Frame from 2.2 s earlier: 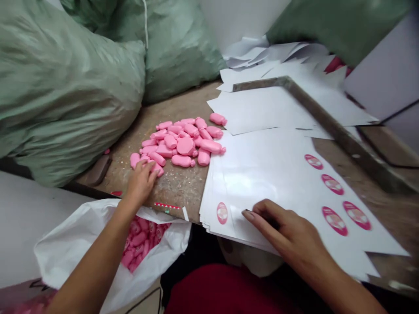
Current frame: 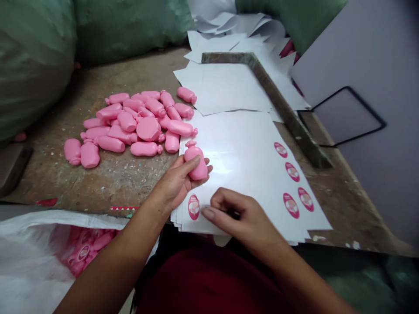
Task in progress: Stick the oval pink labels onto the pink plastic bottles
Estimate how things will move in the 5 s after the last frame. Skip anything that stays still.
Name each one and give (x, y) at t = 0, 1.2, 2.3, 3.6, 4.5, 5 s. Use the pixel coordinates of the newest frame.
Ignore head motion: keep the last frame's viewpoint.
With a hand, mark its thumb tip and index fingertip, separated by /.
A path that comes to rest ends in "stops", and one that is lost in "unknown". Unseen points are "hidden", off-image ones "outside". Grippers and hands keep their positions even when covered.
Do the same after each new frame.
pink plastic bottle: (196, 162) (240, 206) (250, 210) (253, 215) hidden hidden
oval pink label: (194, 207) (231, 213) (233, 210) (233, 208) hidden hidden
oval pink label: (291, 205) (291, 205) (291, 205) (291, 205) (307, 212) (269, 209)
oval pink label: (292, 172) (292, 172) (292, 172) (292, 172) (306, 174) (280, 176)
black pen-like tool: (232, 212) hidden hidden (272, 206) (331, 207) (344, 213)
stack of white label sheets: (239, 170) (239, 170) (239, 170) (239, 170) (231, 173) (230, 172)
left hand: (201, 157)/(200, 154) (214, 171)/(235, 178) (222, 179)/(236, 182) (228, 190)/(239, 187) (171, 218)/(167, 191) (225, 223)/(235, 203)
right hand: (204, 202)/(218, 215) (240, 202)/(242, 210) (243, 198)/(247, 210) (246, 210)/(250, 194) (314, 200)/(308, 197) (317, 202)/(310, 200)

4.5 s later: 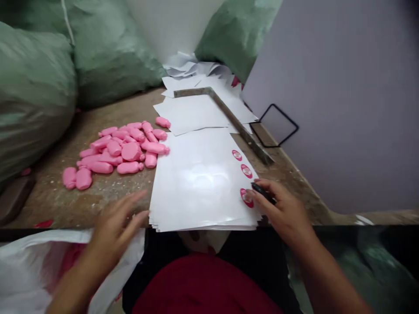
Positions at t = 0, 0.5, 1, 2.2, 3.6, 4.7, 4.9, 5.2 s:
pink plastic bottle: (130, 167) (130, 167) (137, 166) (208, 180) (206, 179) (215, 195) stops
oval pink label: (247, 198) (222, 201) (222, 201) (222, 201) (237, 195) (216, 202) stops
oval pink label: (246, 171) (230, 176) stops
black pen-like tool: (263, 192) (272, 195) hidden (235, 201) hidden hidden hidden hidden
stack of white label sheets: (202, 179) (197, 177) (194, 171) stops
left hand: (145, 214)/(145, 197) (195, 219)/(203, 202) (127, 172)/(135, 162) (219, 181)/(210, 170) (214, 178)/(208, 171) (200, 174)/(220, 180) (200, 173)/(220, 180) (209, 181)/(221, 180)

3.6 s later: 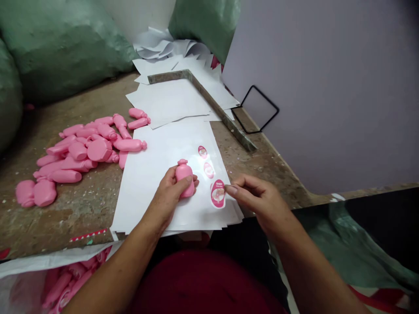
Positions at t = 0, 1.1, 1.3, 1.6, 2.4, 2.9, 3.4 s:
pink plastic bottle: (185, 179) (194, 199) stops
oval pink label: (218, 194) (197, 204) (196, 204) (197, 205) (198, 201) stops
left hand: (193, 176)/(188, 169) (175, 176)/(199, 179) (175, 176)/(199, 179) (187, 182)/(200, 179) (179, 177)/(199, 177) (182, 177)/(200, 177) (190, 182)/(200, 177)
right hand: (220, 188)/(233, 200) (204, 196)/(207, 206) (203, 195)/(207, 206) (204, 199)/(208, 208) (204, 194)/(208, 203) stops

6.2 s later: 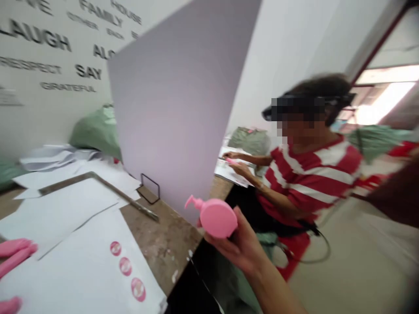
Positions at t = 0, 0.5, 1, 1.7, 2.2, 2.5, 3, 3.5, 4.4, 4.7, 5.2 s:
round pink pump bottle: (217, 218) (207, 196) (207, 209) hidden hidden hidden hidden hidden hidden hidden hidden
pink plastic bottle: hidden hidden hidden hidden hidden (111, 308) outside outside outside outside (88, 297)
oval pink label: (138, 289) (138, 289) (138, 289) (138, 289) (138, 289) (138, 289) (138, 289) (138, 289) (138, 289) (138, 289) (127, 304)
black pen-like tool: hidden (208, 201) (193, 221) (153, 268) (133, 264) (143, 261) (141, 278) (142, 278) (141, 278) (140, 279) (145, 297)
right hand: (225, 207)/(202, 218) (207, 193)/(207, 190) (202, 251)/(202, 250) (143, 280)/(147, 275) (125, 271)/(129, 272) (139, 267)/(136, 269) (135, 280)/(135, 283) (135, 281)/(135, 284) (133, 281)/(135, 285) (133, 281)/(132, 286) (130, 312)/(124, 300)

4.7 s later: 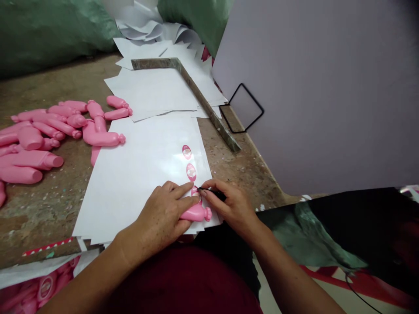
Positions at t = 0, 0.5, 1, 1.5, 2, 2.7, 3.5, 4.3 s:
pink plastic bottle: (196, 212) (169, 175) (180, 189) (187, 200) (169, 193) (179, 199) stops
oval pink label: (196, 192) (200, 204) (213, 209) (195, 209) (191, 204) (188, 210) (186, 205) (186, 203)
black pen-like tool: (211, 192) (227, 217) (235, 192) (219, 192) (230, 192) (214, 197) (210, 195) (207, 197)
left hand: (186, 213)/(200, 199) (182, 180)/(177, 175) (185, 180)/(187, 177) (185, 185)/(191, 180) (194, 199)/(175, 176) (162, 176)/(184, 177) (168, 175)/(191, 179) (194, 196)/(190, 181)
right hand: (205, 189)/(201, 191) (209, 217)/(200, 200) (216, 198)/(215, 185) (201, 195)/(209, 179) (209, 192)/(212, 191) (192, 200)/(195, 206) (188, 196)/(191, 203) (190, 196)/(194, 196)

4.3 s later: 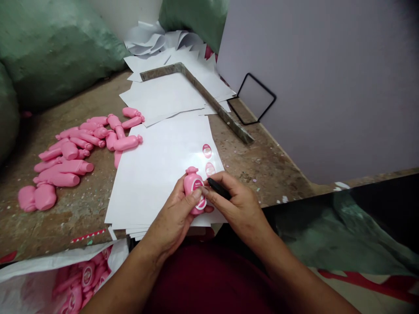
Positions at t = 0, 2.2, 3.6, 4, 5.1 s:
pink plastic bottle: (27, 198) (120, 170) (206, 168) (205, 168) (188, 152)
oval pink label: (210, 169) (210, 169) (210, 169) (210, 169) (223, 172)
black pen-like tool: (219, 188) (228, 167) (227, 168) (225, 167) (245, 168)
left hand: (205, 186)/(201, 174) (135, 177)/(128, 172) (195, 188)/(212, 172) (196, 188)/(212, 172) (197, 163)/(194, 160)
right hand: (201, 188)/(205, 188) (221, 166)/(217, 165) (221, 164)/(216, 165) (219, 164)/(216, 165) (226, 172)/(225, 172)

